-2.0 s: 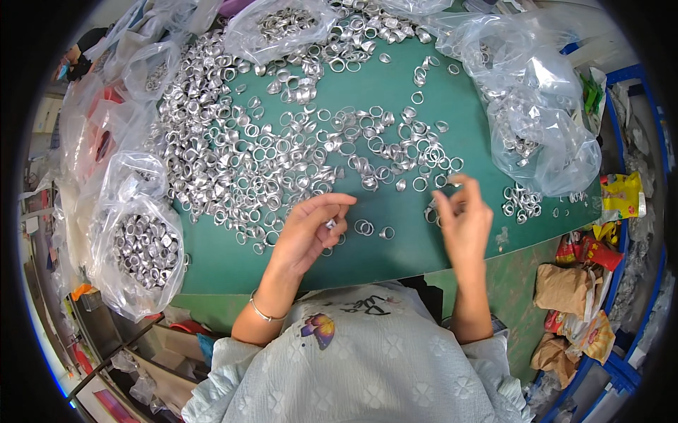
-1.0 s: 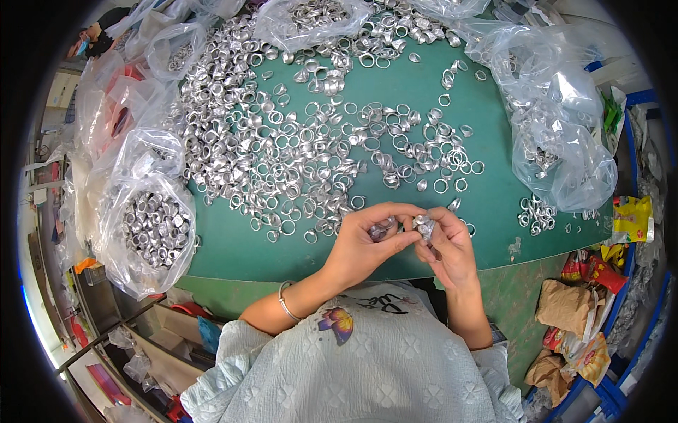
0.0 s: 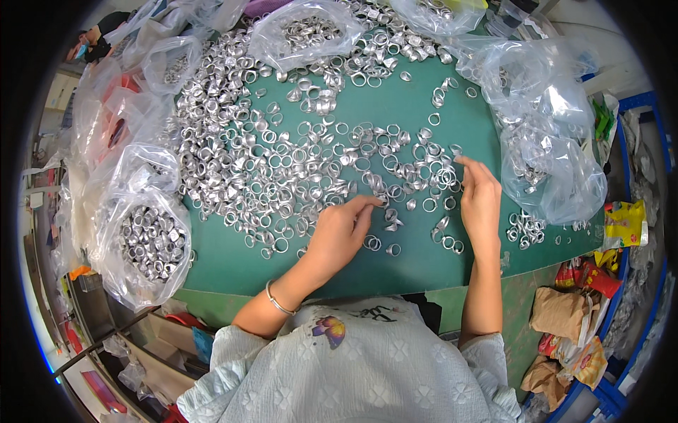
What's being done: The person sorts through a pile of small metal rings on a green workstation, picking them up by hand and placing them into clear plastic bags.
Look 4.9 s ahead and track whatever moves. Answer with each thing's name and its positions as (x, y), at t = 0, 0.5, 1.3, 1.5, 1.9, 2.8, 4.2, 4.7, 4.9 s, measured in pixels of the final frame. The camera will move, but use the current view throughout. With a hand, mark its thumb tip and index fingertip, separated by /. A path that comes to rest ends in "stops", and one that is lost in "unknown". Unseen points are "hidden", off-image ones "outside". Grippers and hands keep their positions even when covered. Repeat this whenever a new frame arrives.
handful of silver rings: hidden hidden (354, 234) (351, 237) (357, 247) hidden (338, 212) (333, 217) (331, 219)
silver signet ring: (457, 150) (427, 149) (374, 219) (371, 222) hidden hidden hidden hidden hidden
silver signet ring: hidden hidden hidden hidden hidden hidden hidden (371, 162) (374, 178)
left hand: (367, 213)/(375, 204) (331, 226)/(355, 206) (388, 235)/(388, 207) (383, 235)/(385, 208) (387, 245)/(387, 212) (375, 180)/(387, 158) (347, 210)/(360, 203) (356, 213)/(370, 204) (356, 213)/(356, 188)
right hand: (464, 166)/(462, 159) (431, 154)/(436, 155) (383, 231)/(381, 224) (424, 195)/(400, 204) (417, 201)/(383, 206) (424, 167)/(417, 175) (429, 190)/(434, 197) (371, 164)/(379, 161) (381, 169)/(379, 180)

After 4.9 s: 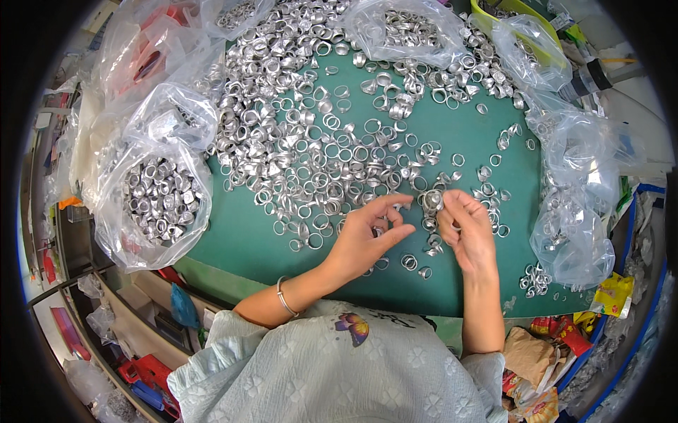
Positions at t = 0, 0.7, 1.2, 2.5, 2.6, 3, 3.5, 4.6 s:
handful of silver rings: (379, 228) (384, 241) (361, 241) (370, 252) (370, 252) (367, 251) (363, 234) (350, 238)
silver signet ring: (432, 200) (420, 228) hidden hidden hidden hidden hidden hidden
silver signet ring: hidden hidden (421, 182) (409, 246) (410, 246) hidden hidden hidden
left hand: (406, 230)/(413, 204) (414, 241)/(421, 209) (374, 209)/(376, 231) (403, 259)/(413, 231) (404, 258)/(412, 230) (382, 246)/(387, 240) (384, 226)/(396, 232) (378, 231)/(387, 222)
right hand: (442, 194)/(436, 204) (428, 234)/(426, 222) (434, 192)/(433, 185) (403, 240)/(397, 242) (402, 240)/(396, 243) (416, 187)/(415, 175) (427, 197)/(433, 192) (419, 192)/(423, 185)

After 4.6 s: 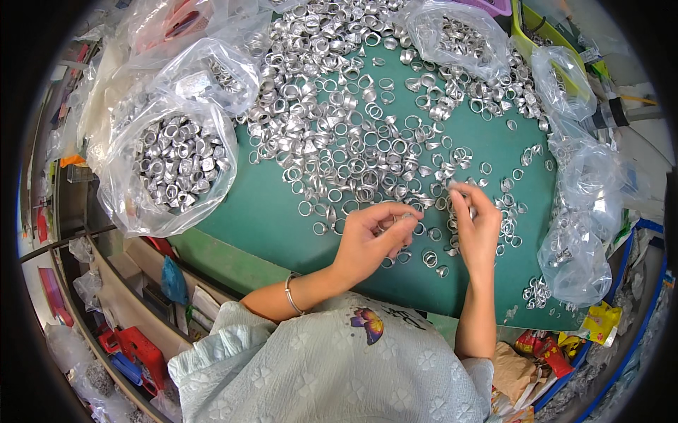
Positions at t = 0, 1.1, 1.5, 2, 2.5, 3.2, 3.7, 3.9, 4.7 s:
handful of silver rings: (381, 228) (394, 246) (375, 231) (383, 228) (397, 236) (374, 236) (373, 227) (381, 231) (360, 246)
silver signet ring: hidden hidden (413, 163) (434, 200) (428, 224) hidden hidden hidden hidden
silver signet ring: hidden hidden hidden hidden hidden (459, 204) (416, 193) (413, 218) hidden
left hand: (410, 225)/(419, 217) (422, 246)/(432, 223) (400, 223)/(412, 225) (407, 226)/(413, 200) (426, 239)/(433, 206) (393, 235)/(396, 209) (398, 228)/(402, 201) (411, 233)/(418, 203) (387, 244)/(394, 218)
right hand: (450, 194)/(452, 187) (435, 221)/(418, 217) (415, 160)/(424, 155) (437, 197)/(429, 203) (432, 216)/(419, 212) (450, 210)/(457, 200) (427, 187)/(416, 193) (422, 210)/(409, 208) (433, 213)/(423, 210)

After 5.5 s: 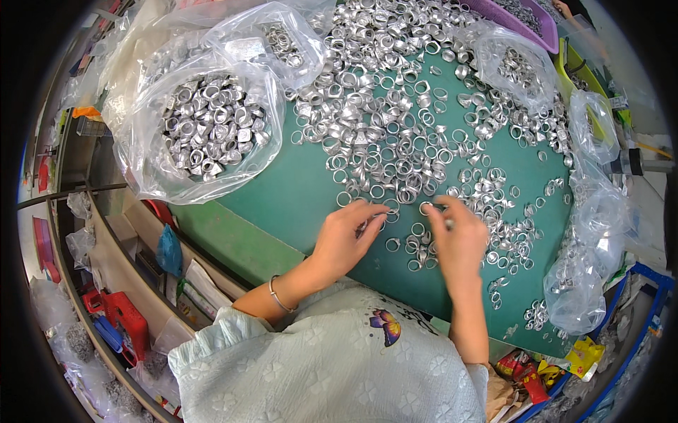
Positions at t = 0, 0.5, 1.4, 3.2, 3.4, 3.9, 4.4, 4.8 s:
handful of silver rings: (362, 227) (368, 241) (366, 243) (349, 238) (342, 235) (345, 242) (344, 240) (345, 233)
silver ring: hidden hidden hidden (451, 267) (430, 258) (456, 258) (550, 57) hidden
left hand: (380, 219)/(386, 208) (387, 232)/(390, 225) (382, 236)/(386, 227) (365, 232)/(364, 203) (358, 227)/(353, 198) (362, 227)/(367, 219) (359, 223)/(365, 217) (349, 217)/(351, 196)
right hand: (430, 207)/(440, 202) (431, 204)/(435, 201) (418, 199)/(420, 194) (437, 271)/(451, 262) (431, 263)/(440, 258) (461, 254)/(455, 258) (555, 57)/(545, 58) (408, 207)/(399, 193)

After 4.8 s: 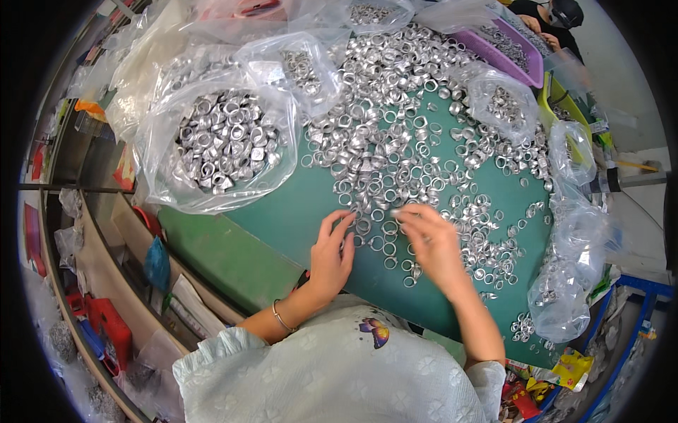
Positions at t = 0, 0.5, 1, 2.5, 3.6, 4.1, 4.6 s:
handful of silver rings: (346, 251) (346, 243) (347, 235) hidden hidden (357, 223) (368, 230)
silver signet ring: hidden hidden hidden hidden (382, 199) (417, 221) (411, 232)
left hand: (351, 236)/(354, 217) (369, 258)/(379, 247) (357, 229)/(357, 220) (387, 236)/(395, 239) (364, 212)/(370, 199) (377, 221)/(377, 219) (390, 225)/(396, 224)
right hand: (406, 227)/(399, 215) (433, 233)/(429, 224) (410, 225)/(414, 220) (389, 249)/(393, 224) (381, 205)/(388, 202) (424, 218)/(406, 221) (417, 232)/(401, 234)

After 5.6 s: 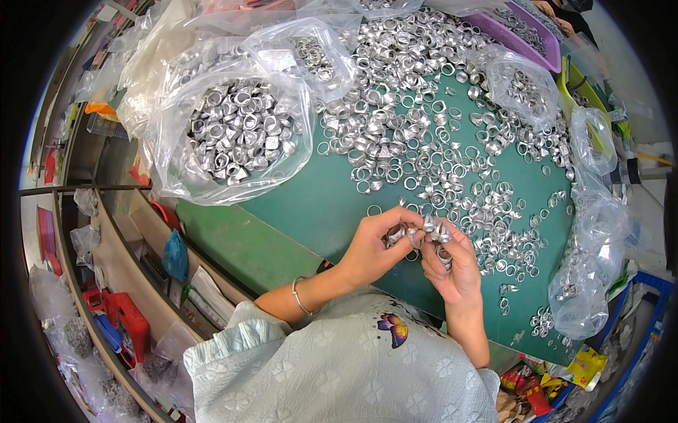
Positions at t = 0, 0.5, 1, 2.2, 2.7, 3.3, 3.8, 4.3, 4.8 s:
handful of silver rings: (395, 236) (395, 240) (395, 239) hidden (402, 247) (382, 251) (363, 251) (379, 252) (367, 246)
silver signet ring: hidden hidden hidden hidden hidden (421, 206) (407, 205) (416, 240) hidden
left hand: (420, 237)/(420, 227) (418, 243)/(419, 232) (417, 238)/(420, 227) (405, 214)/(413, 187) (410, 209)/(432, 228) (387, 216)/(411, 233) (374, 220)/(387, 219) (409, 252)/(418, 228) (379, 220)/(391, 214)
right hand: (443, 226)/(427, 225) (443, 234)/(431, 235) (446, 230)/(433, 232) (455, 227)/(451, 218) (428, 242)/(429, 232) (427, 218)/(423, 206) (415, 199)/(406, 204) (425, 232)/(414, 230) (450, 213)/(441, 203)

